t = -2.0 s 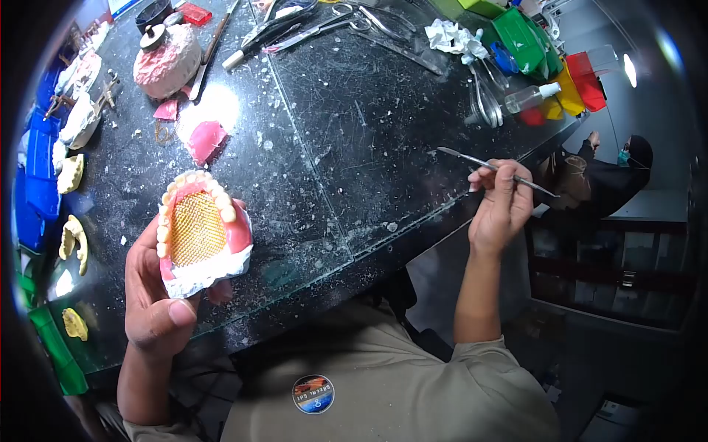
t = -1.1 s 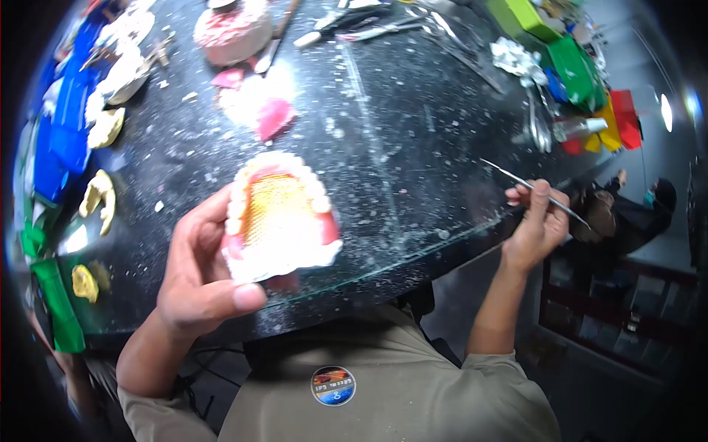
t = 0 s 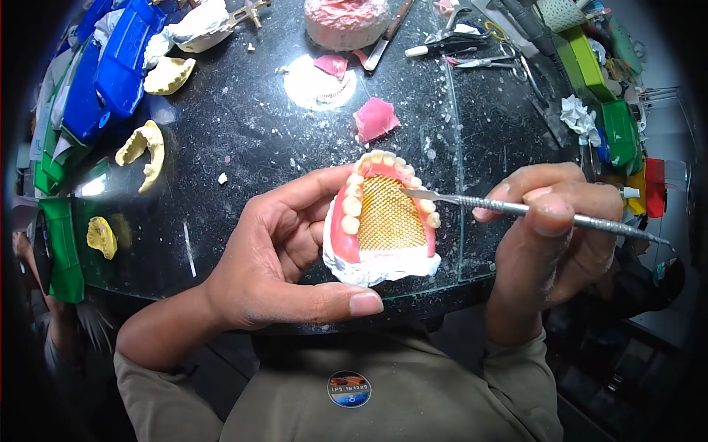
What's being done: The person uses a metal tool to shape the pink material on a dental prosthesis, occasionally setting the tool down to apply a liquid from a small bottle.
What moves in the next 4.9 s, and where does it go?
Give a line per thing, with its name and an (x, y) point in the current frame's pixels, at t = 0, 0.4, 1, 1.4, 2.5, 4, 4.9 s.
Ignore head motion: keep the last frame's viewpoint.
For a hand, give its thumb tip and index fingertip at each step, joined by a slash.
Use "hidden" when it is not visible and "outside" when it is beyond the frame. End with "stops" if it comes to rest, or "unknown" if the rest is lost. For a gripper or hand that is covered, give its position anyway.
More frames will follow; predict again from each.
double-ended metal wax carver: (542, 214) (537, 215) (536, 216) (534, 215) (576, 241) (532, 219) (529, 217)
right hand: (551, 228)/(549, 196) (540, 223)/(540, 196) (532, 224)/(540, 198) (519, 222)/(533, 194) (578, 239)/(579, 235) (534, 225)/(532, 198) (524, 213)/(526, 194)

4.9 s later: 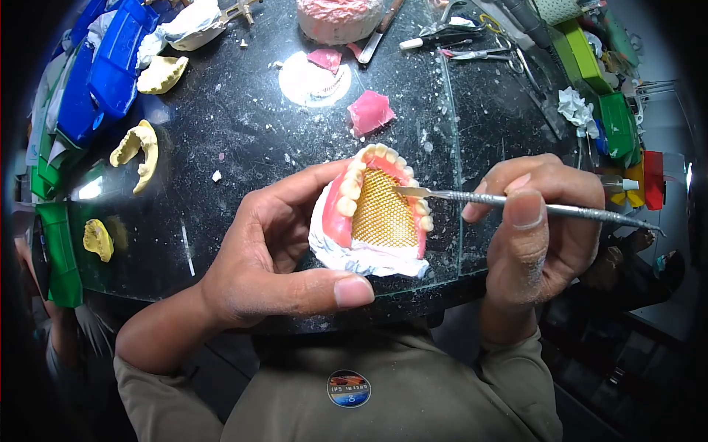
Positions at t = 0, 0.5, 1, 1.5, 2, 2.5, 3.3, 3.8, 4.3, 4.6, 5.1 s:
double-ended metal wax carver: (531, 206) (546, 203) (587, 235) (579, 240) (577, 239) (580, 225) (537, 204) (535, 204) (533, 204) (533, 204) (539, 208)
right hand: (526, 201)/(527, 182) (572, 214)/(561, 185) (594, 234)/(588, 225) (585, 239)/(579, 232) (582, 235)/(577, 229) (618, 241)/(598, 215) (548, 213)/(519, 178) unknown

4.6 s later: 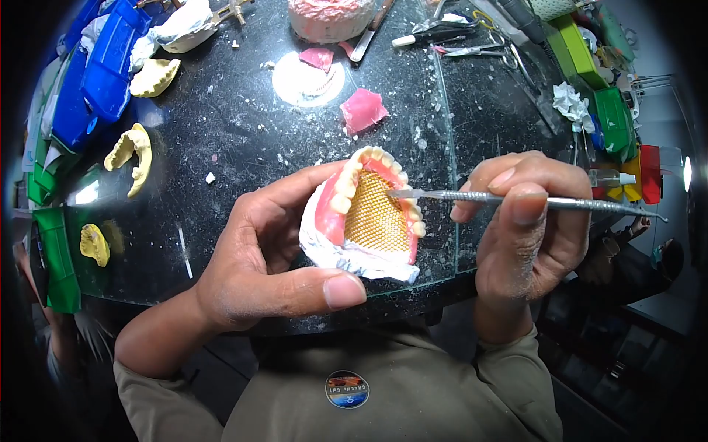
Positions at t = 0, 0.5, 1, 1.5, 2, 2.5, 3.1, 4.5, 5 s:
double-ended metal wax carver: (529, 200) (534, 203) (540, 206) (582, 215) (578, 233) (574, 230) (584, 218) (526, 208) (522, 208)
left hand: (373, 294)/(367, 174) (370, 293)/(366, 174) (370, 291)/(365, 173) (351, 291)/(358, 171) (366, 286)/(342, 160) (367, 285)/(351, 163) (373, 299)/(362, 171) (371, 290)/(366, 170) (374, 290)/(365, 169)

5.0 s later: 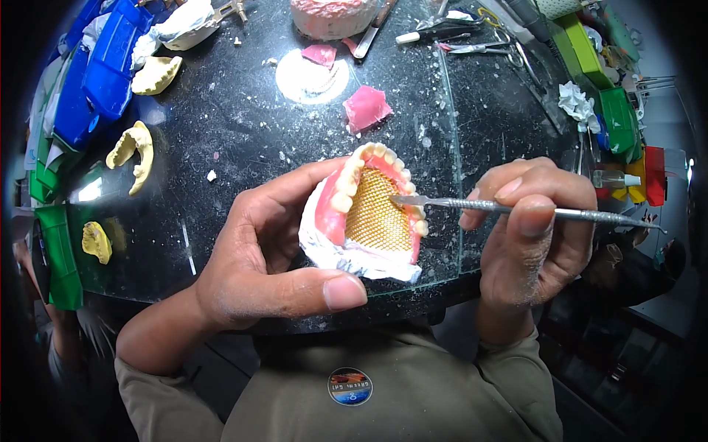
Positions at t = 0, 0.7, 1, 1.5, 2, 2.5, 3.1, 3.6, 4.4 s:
double-ended metal wax carver: (529, 210) (529, 216) (529, 220) (560, 207) (580, 239) (578, 233) (583, 233) (540, 235) (531, 229)
left hand: (375, 293)/(368, 167) (371, 295)/(369, 169) (366, 297)/(371, 171) (369, 296)/(363, 168) (366, 290)/(346, 159) (374, 304)/(356, 167) (376, 311)/(371, 170) (365, 308)/(377, 173) (368, 305)/(376, 171)
right hand: (540, 227)/(516, 184) (538, 243)/(513, 191) (538, 251)/(511, 196) (620, 228)/(579, 191) (589, 237)/(581, 230) (584, 232)/(575, 223) (596, 235)/(583, 224) (557, 256)/(524, 206) (525, 245)/(510, 202)

